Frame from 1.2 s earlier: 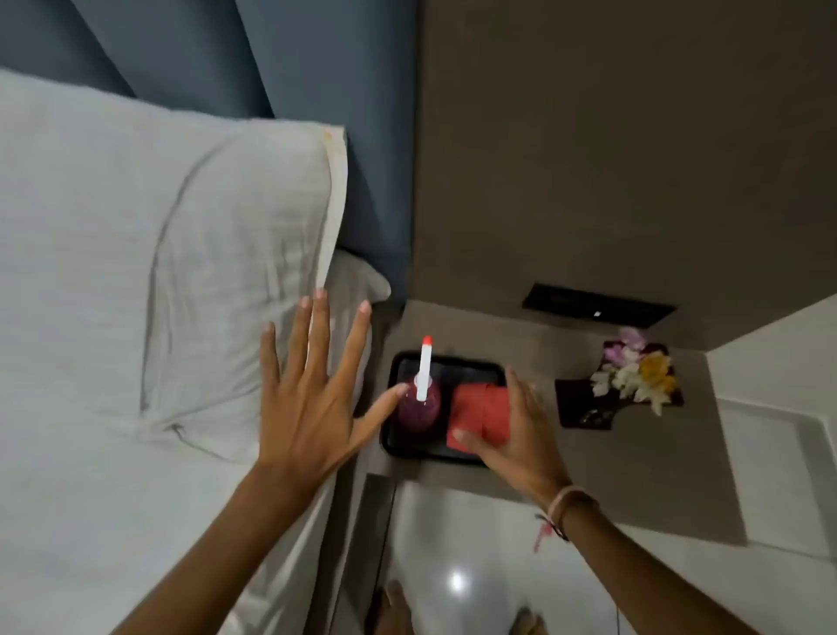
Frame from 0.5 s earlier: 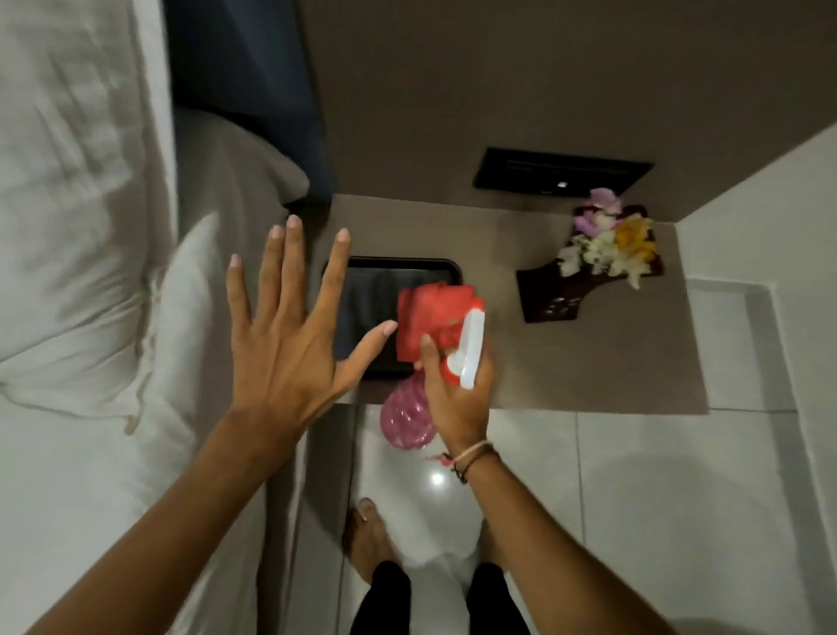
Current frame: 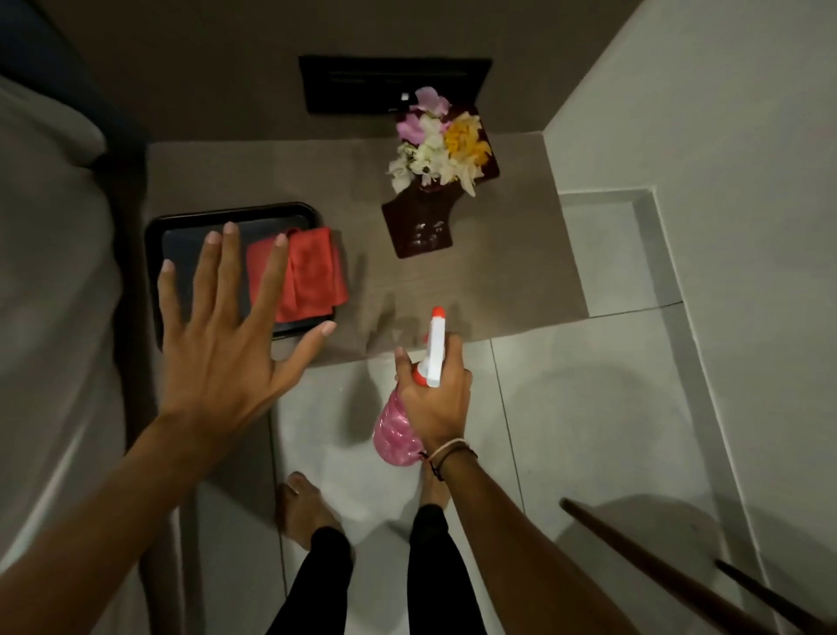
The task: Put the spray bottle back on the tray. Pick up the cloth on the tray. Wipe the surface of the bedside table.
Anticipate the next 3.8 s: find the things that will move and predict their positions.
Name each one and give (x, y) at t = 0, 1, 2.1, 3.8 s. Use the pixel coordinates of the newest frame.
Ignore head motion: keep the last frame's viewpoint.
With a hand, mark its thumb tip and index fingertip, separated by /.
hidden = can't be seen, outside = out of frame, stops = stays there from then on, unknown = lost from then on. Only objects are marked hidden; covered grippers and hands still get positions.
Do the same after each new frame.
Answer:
pink spray bottle with white trigger head: (411, 403) (147, 254) (184, 276) (184, 276)
red cloth: (298, 275) (298, 275) (301, 273) (462, 286)
left hand: (323, 330)/(272, 239) (3, 328)/outside (287, 278)/(260, 273) (474, 148)/(487, 85)
right hand: (395, 348)/(425, 346) (58, 216)/(103, 183) (318, 268)/(324, 262) (473, 273)/(476, 276)

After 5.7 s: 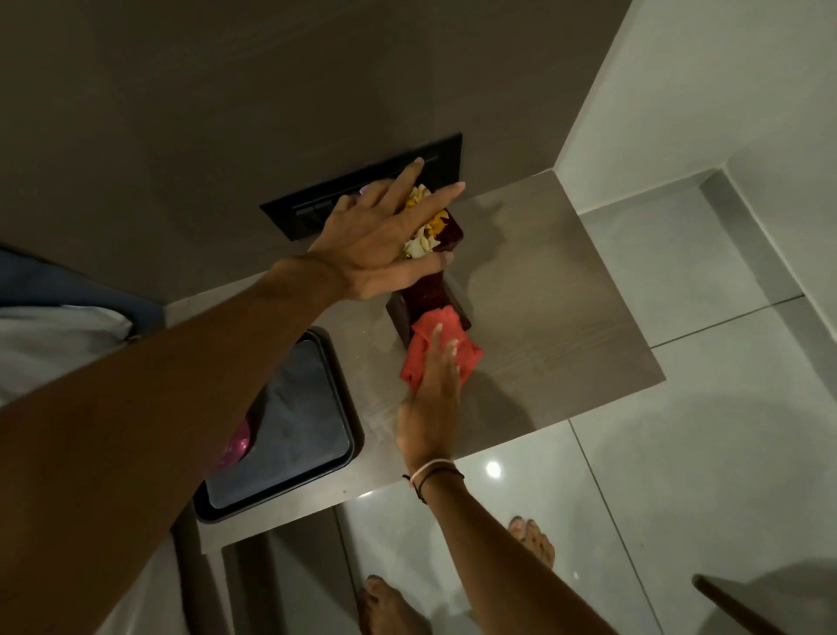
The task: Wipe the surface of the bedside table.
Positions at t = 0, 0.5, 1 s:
red cloth: (439, 348) (432, 458) (438, 482)
left hand: (445, 258)/(452, 180) (456, 286)/(469, 205) (399, 324)/(362, 255)
right hand: (417, 386)/(442, 330) (469, 523)/(420, 496) (454, 485)/(438, 451)

